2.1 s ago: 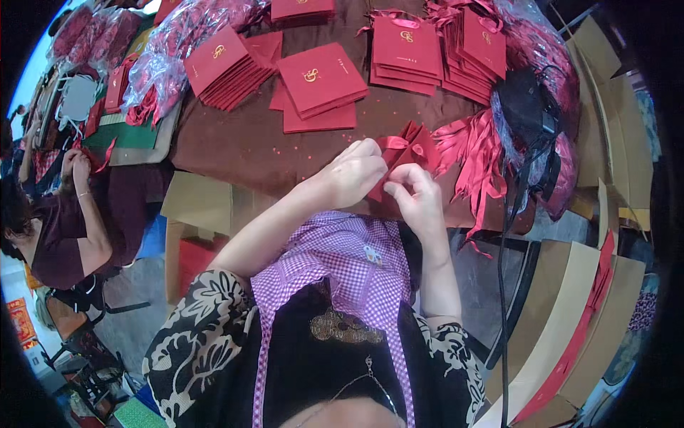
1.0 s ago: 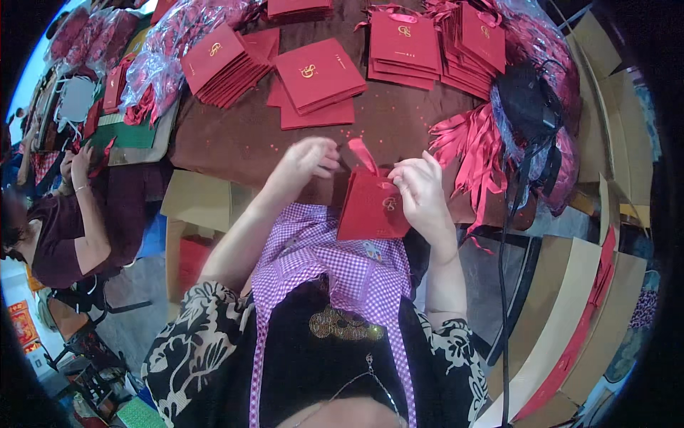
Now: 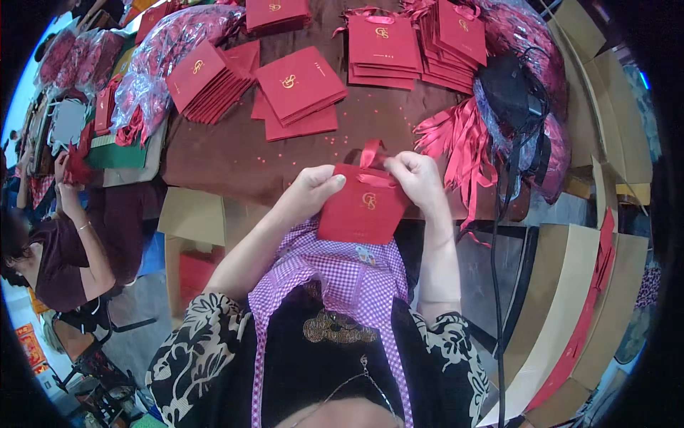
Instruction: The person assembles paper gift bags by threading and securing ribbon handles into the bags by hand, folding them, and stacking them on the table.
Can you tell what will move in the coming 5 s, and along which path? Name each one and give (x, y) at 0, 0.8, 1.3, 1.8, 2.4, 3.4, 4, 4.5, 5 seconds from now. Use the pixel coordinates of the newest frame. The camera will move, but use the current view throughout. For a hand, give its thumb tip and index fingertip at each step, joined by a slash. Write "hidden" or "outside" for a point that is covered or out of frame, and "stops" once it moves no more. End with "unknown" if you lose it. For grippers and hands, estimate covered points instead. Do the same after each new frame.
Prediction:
red paper gift bag: (362, 205) (352, 173) (351, 170) (356, 174) (356, 185) (352, 188) (359, 188) (365, 186) (356, 201)
red satin ribbon: (372, 154) (312, 156) (280, 158) (285, 158) (294, 159) (295, 161) hidden hidden (319, 177)
red satin ribbon: hidden hidden hidden (417, 132) (411, 136) (405, 139) (412, 137) (377, 163) (345, 155)
left hand: (342, 178)/(353, 181) (320, 143)/(314, 139) (331, 148)/(331, 141) (338, 154)/(337, 145) (346, 158)/(346, 147) (347, 156)/(349, 143) (350, 160)/(360, 150) (355, 161)/(358, 155) (322, 145)/(325, 145)
right hand: (385, 167)/(391, 175) (372, 181)/(368, 163) (427, 129)/(424, 118) (417, 130)/(421, 127) (361, 155)/(367, 154) (356, 161)/(361, 161) (368, 157)/(373, 155) (379, 153)/(378, 144) (380, 171)/(381, 166)

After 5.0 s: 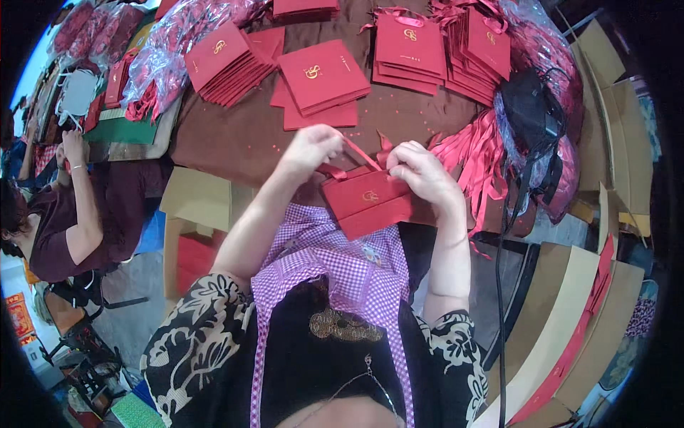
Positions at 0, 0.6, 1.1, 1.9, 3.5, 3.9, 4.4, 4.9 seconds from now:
red paper gift bag: (369, 200) (371, 197) (371, 195) (371, 187) (372, 187) (372, 187) (378, 186) (384, 178)
red satin ribbon: (333, 172) (388, 141) (389, 141) (393, 138) (395, 125) stops
red satin ribbon: (361, 153) (398, 168) (405, 168) (375, 155) (378, 147) (377, 146) (373, 144) (372, 142)
left hand: (338, 140)/(342, 140) (342, 179)/(337, 168) (341, 187)/(342, 163) (347, 171)/(352, 164) (350, 164)/(350, 155) stops
right hand: (396, 173)/(397, 167) (440, 133)/(444, 141) (445, 135)/(444, 130) (367, 187)/(367, 180) (371, 177)/(375, 177) stops

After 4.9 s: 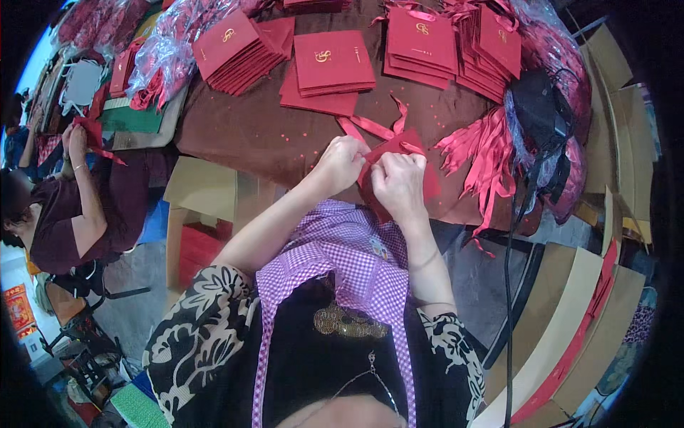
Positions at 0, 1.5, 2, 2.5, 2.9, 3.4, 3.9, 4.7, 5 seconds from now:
red paper gift bag: (393, 171) (410, 157) (404, 161) (386, 198) (378, 216) (381, 193) (389, 212) (384, 212) (382, 212)
red satin ribbon: (401, 117) (396, 121) (402, 121) (404, 136) hidden hidden hidden (398, 169) (390, 165)
red satin ribbon: (383, 134) (383, 134) (385, 133) (377, 139) (368, 177) (374, 151) (408, 197) (405, 193) (399, 194)
left hand: (359, 159)/(364, 149) (370, 163)/(374, 155) (368, 165)/(379, 158) (378, 178)/(380, 175) (351, 158)/(351, 162) (369, 187)/(380, 178) (378, 194)/(386, 192) (371, 192)/(379, 188) (367, 189)/(378, 187)
right hand: (377, 167)/(383, 170) (380, 168)/(385, 171) (385, 174)/(391, 175) (395, 178)/(392, 166) (393, 199)/(392, 200) (403, 170)/(401, 165) (391, 160)/(393, 159) (409, 146)/(404, 153) (407, 182)/(399, 179)

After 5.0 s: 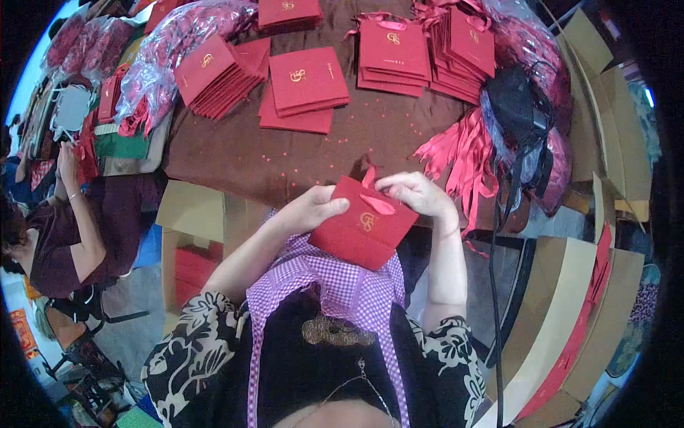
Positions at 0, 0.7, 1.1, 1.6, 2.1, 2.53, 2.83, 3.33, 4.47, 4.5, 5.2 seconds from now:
red paper gift bag: (363, 224) (372, 124) outside (397, 48) (397, 49) (398, 42) stops
red paper gift bag: (308, 78) (308, 78) (308, 78) (308, 78) (308, 78) (307, 77) (314, 72) (358, 67) (369, 86) (369, 86) (331, 125)
stack of flat red paper bags: (309, 83) (309, 83) (309, 83) (309, 83) (309, 83) (307, 81) (310, 78) (353, 72) (363, 90) (363, 91) (323, 131)
thin stack of flat red paper bags: (295, 119) (295, 119) (295, 119) (295, 119) (295, 119) (295, 119) (295, 119) (302, 100) (304, 117) (303, 117) (303, 154)
red satin ribbon: (370, 177) (365, 64) hidden hidden hidden hidden hidden hidden hidden hidden hidden
red satin ribbon: (377, 204) (357, 86) (380, 49) (397, 23) stops
left hand: (348, 202)/(359, 199) (337, 112)/(352, 109) (348, 83)/(356, 84) (393, 33)/(384, 18) (365, 19)/(358, 9) (258, 97)/(262, 96) (256, 86)/(267, 83) (273, 92)/(259, 92) (291, 113)/(288, 95) (289, 113)/(287, 94) (304, 104)/(311, 100)
right hand: (387, 192)/(380, 189) (423, 167)/(407, 137) (442, 29)/(443, 1) (383, 73)/(387, 49) (381, 76)/(391, 55) (340, 87)/(353, 77) (349, 87)/(345, 88) (367, 110)/(346, 105) (376, 135)/(352, 124) (376, 135)/(351, 124) (350, 157)/(354, 147)

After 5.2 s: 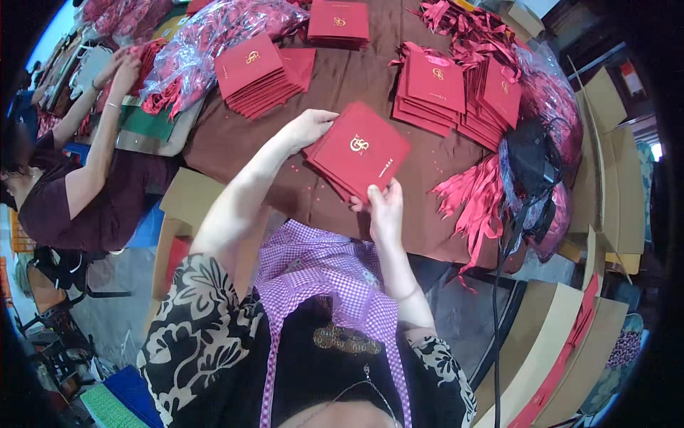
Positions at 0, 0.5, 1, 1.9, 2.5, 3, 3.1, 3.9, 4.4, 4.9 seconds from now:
red paper gift bag: (362, 150) (356, 137) (354, 147) (340, 125) (366, 176) (378, 200) (379, 201) (383, 208) (387, 214) (393, 220)
stack of flat red paper bags: (358, 155) (353, 142) (351, 151) (344, 129) (346, 114) stops
red satin ribbon: hidden hidden hidden hidden hidden (447, 179) (445, 179) (440, 208) (446, 201) (445, 196)
left hand: (338, 123)/(344, 120) (339, 94)/(335, 101) (350, 122)/(346, 114) (337, 95)/(331, 92) (359, 149)/(361, 140) (369, 180)/(373, 172) (370, 181)/(374, 172) (381, 190)/(382, 171) (383, 195)/(388, 175) (386, 199)/(397, 183)
right hand: (374, 183)/(378, 173) (360, 175)/(362, 165) (365, 189)/(359, 177) (363, 155)/(353, 158) (426, 191)/(423, 183) (441, 189)/(443, 185) (439, 188)/(443, 184) (395, 191)/(401, 192) (400, 194)/(405, 195) (401, 197)/(406, 198)

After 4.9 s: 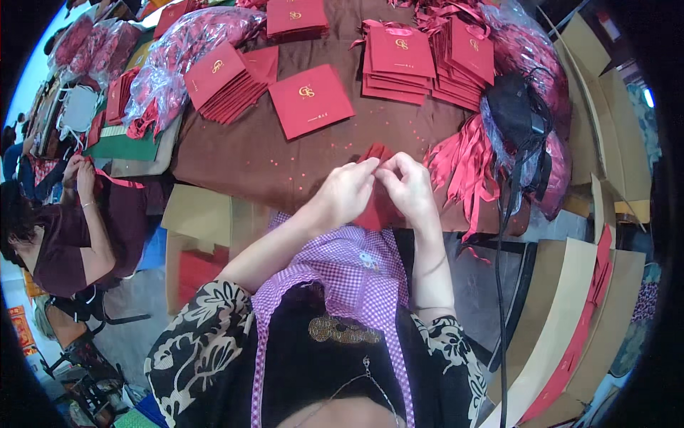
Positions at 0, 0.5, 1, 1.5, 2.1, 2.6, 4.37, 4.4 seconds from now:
red paper gift bag: (378, 196) (378, 197) (371, 214) (365, 209) (366, 209) (363, 188) (381, 160) (381, 160)
red satin ribbon: (427, 163) (428, 160) (385, 199) (365, 174) (376, 205) (373, 179) (365, 142) (365, 142)
left hand: (366, 175)/(375, 157) (370, 176)/(378, 171) (367, 183)/(368, 179) (322, 151)/(325, 139) (340, 196)/(339, 185) (333, 181)/(329, 175) (348, 170)/(349, 160) (348, 170)/(349, 160)
right hand: (382, 171)/(388, 171) (384, 179)/(393, 176) (384, 180)/(384, 174) (384, 174)/(384, 172) (435, 181)/(436, 185) (426, 186)/(430, 189) (365, 177)/(367, 172) (365, 177)/(366, 173)

